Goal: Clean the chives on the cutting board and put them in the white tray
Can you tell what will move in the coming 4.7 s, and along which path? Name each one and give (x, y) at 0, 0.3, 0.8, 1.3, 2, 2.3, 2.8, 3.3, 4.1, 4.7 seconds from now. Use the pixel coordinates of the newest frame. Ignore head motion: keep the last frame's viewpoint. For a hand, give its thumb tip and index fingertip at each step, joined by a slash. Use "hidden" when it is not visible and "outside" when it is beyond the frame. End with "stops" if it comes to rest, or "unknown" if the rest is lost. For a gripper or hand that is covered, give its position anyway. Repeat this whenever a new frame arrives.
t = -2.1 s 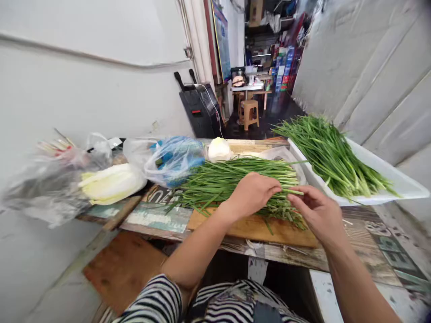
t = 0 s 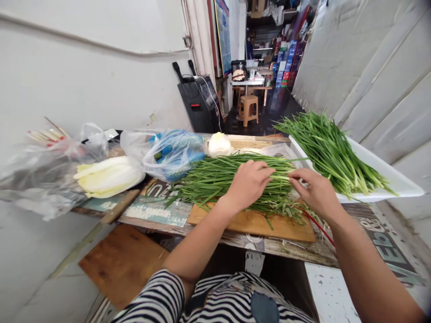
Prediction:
bunch of green chives: (248, 179) (252, 186) (251, 186) (250, 185) (243, 180) (240, 175) (251, 184) (256, 191) (255, 189) (242, 179)
left hand: (270, 177)/(274, 173) (277, 186)/(278, 187) (275, 185)/(278, 185) (274, 183)/(276, 182) (267, 174)/(267, 183) (263, 170)/(263, 162) (271, 185)/(283, 181) (274, 192)/(280, 190) (269, 186)/(278, 182) (259, 173)/(265, 167)
right hand: (290, 179)/(286, 178) (284, 189)/(283, 188) (287, 186)/(286, 183) (292, 184)/(300, 187) (298, 184)/(301, 196) (290, 180)/(287, 180) (292, 187)/(290, 187) (289, 186)/(285, 186) (291, 186)/(288, 186) (299, 184)/(297, 188)

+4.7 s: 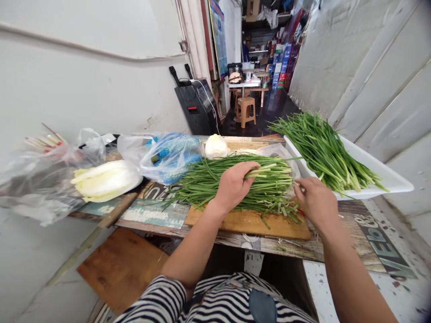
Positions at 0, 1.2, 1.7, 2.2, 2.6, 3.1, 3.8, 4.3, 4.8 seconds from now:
bunch of green chives: (237, 179) (246, 184) (252, 186) (236, 175) (217, 158) (238, 174) (249, 181) (248, 183) (234, 171)
left hand: (253, 173)/(259, 166) (263, 186)/(267, 185) (265, 187)/(270, 183) (254, 171)/(258, 164) (229, 149)/(234, 145) (250, 173)/(263, 166) (262, 184)/(270, 183) (263, 184)/(272, 184) (253, 164)/(256, 165)
right hand: (293, 182)/(292, 187) (296, 173)/(294, 177) (284, 179)/(285, 183) (293, 188)/(299, 197) (288, 174)/(286, 178) (284, 173)/(282, 174) (288, 180)/(287, 176) (286, 180)/(285, 184) (292, 180)/(297, 188)

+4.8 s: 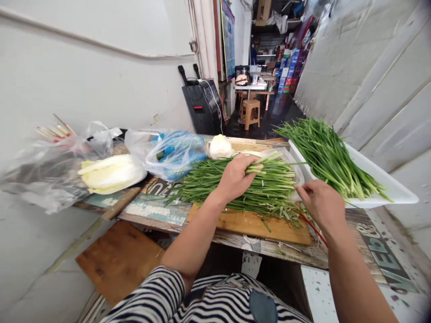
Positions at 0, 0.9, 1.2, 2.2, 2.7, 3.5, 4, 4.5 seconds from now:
bunch of green chives: (238, 172) (251, 184) (240, 179) (236, 171) (231, 171) (249, 180) stops
left hand: (258, 166)/(261, 167) (269, 188)/(270, 193) (259, 181)/(261, 183) (256, 168)/(259, 167) (253, 164)/(257, 159) (267, 182)/(269, 185) (270, 182)/(269, 183) (270, 184)/(272, 181)
right hand: (295, 184)/(300, 193) (286, 186)/(283, 188) (296, 181)/(294, 183) (304, 186)/(301, 184) (287, 180)/(290, 185) (287, 186)/(286, 175) (298, 185)/(288, 183) (280, 185)/(278, 184)

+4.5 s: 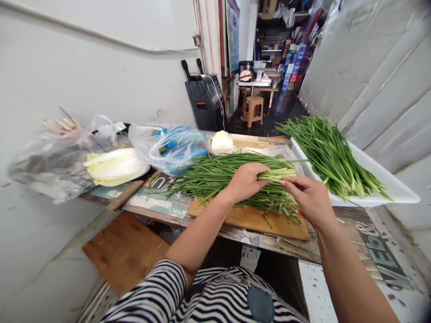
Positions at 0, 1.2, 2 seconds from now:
bunch of green chives: (251, 178) (253, 180) (144, 137)
left hand: (270, 180)/(273, 178) (269, 181)/(276, 180) (158, 111)/(175, 107)
right hand: (280, 181)/(278, 180) (290, 178)/(289, 186) (285, 175)/(284, 177)

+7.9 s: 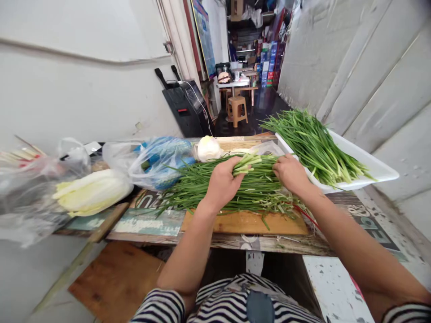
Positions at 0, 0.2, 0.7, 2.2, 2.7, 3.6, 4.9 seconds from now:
bunch of green chives: (226, 174) (232, 176) (240, 182) (339, 86) (317, 151) hidden hidden
left hand: (248, 167)/(249, 169) (251, 173)/(254, 171) (254, 183)/(261, 183) (378, 49)/(380, 52) (325, 166)/(335, 165) (244, 205)/(244, 199) unknown
right hand: (275, 169)/(278, 174) (275, 172)/(275, 173) (277, 178)/(274, 182) (282, 233)/(270, 230) (324, 236)/(315, 239) (290, 188)/(286, 186) unknown

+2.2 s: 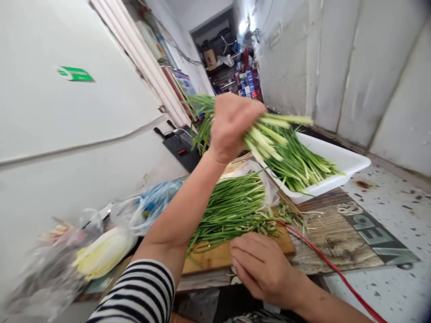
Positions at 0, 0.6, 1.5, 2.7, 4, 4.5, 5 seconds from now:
bunch of green chives: (239, 121) (289, 157) hidden hidden hidden hidden hidden
few chive stalks: hidden hidden hidden hidden hidden (210, 213) (192, 215)
left hand: (248, 94)/(249, 95) (301, 170)/(311, 165) (226, 232)/(228, 225) unknown
right hand: (238, 259)/(227, 258) (285, 252)/(275, 257) (263, 204)/(262, 201) unknown

